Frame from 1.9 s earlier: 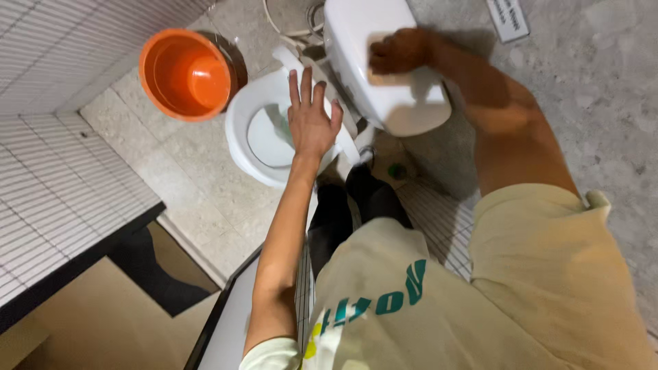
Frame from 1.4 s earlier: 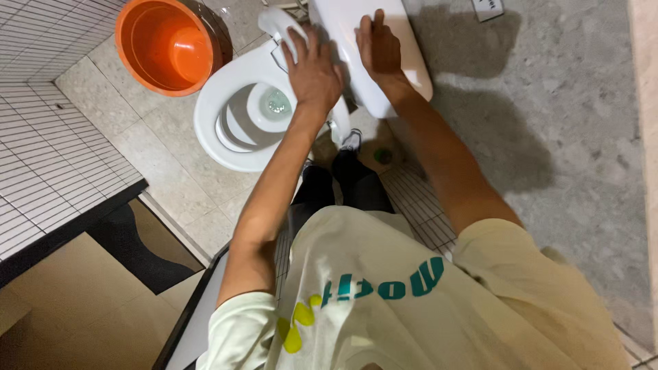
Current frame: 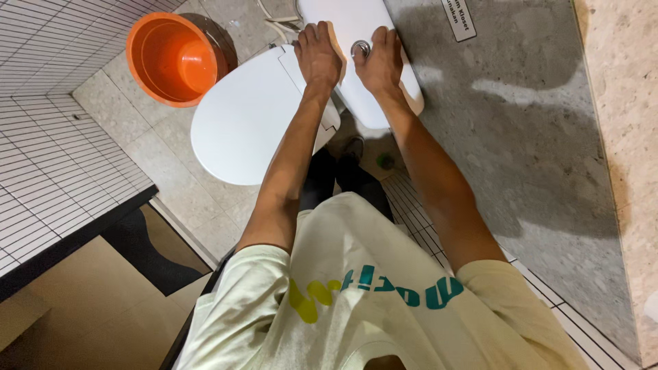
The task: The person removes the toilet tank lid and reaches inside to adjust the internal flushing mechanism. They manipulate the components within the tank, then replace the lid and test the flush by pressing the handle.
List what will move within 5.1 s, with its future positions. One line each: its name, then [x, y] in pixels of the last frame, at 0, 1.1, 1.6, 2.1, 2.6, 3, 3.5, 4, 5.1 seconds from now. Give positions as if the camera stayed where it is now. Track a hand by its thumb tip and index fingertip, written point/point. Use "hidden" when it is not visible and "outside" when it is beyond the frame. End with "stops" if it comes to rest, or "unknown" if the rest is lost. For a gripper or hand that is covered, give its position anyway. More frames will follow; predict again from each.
chrome flush button: [360, 49] [359, 60] [361, 55] [357, 55] [355, 51] [359, 47] [359, 41] [378, 35] [302, 36]
left hand: [333, 49]/[324, 24] [320, 33]/outside [323, 34]/[307, 1] [327, 42]/[310, 12] [322, 43]/[311, 17] [317, 46]/[309, 19] [317, 52]/[310, 23] [332, 39]/[329, 31] [292, 29]/[300, 33]
right hand: [359, 55]/[368, 40] [363, 67]/[363, 40] [353, 62]/[370, 46] [356, 63]/[364, 39] [356, 64]/[352, 34] [361, 55]/[356, 36] [354, 50]/[371, 29] [384, 29]/[382, 34] [375, 79]/[358, 67]

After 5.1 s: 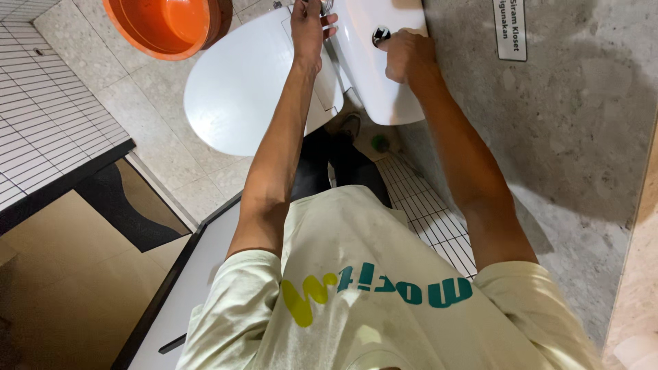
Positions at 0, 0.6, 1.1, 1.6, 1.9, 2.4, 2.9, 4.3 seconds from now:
white toilet tank lid: [382, 43] [382, 43] [382, 43] [390, 28] [396, 29] [374, 54] [231, 92] [237, 88]
chrome flush button: [325, 6] [350, 15] [384, 39] [442, 77] [439, 76] [417, 107] [294, 130] [279, 142]
left hand: outside/[322, 1] [349, 13]/outside [376, 33]/[378, 27] unknown
right hand: [401, 67]/[383, 50] [388, 51]/[380, 33] [381, 55]/[387, 30] [448, 86]/[437, 89] [454, 87]/[445, 80] [427, 114]/[421, 103] [302, 136]/[300, 129] [281, 141]/[282, 138]

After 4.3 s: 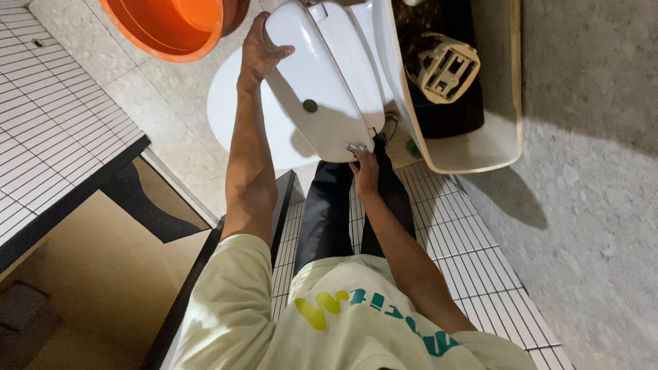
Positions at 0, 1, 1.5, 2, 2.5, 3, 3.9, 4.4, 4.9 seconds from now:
white toilet tank lid: [314, 87] [336, 96] stops
chrome flush button: [357, 150] [456, 124] [507, 75] [525, 75] [525, 62] [523, 61] [508, 73] [498, 84] [505, 66]
left hand: [294, 48]/[267, 10] [399, 76]/[392, 44] [451, 100]/[451, 42] [442, 97]/[467, 29] [509, 60]/[514, 41] [514, 48]/[516, 23] [476, 56]/[501, 16] [486, 69]/[507, 21] [487, 65]/[505, 18]
right hand: [360, 151]/[360, 144] [440, 132]/[466, 112] [503, 88]/[526, 54] [528, 82]/[540, 52] [511, 76]/[539, 44] [515, 78]/[539, 31] [506, 79]/[500, 63] [506, 89]/[501, 67] [499, 77]/[529, 50]

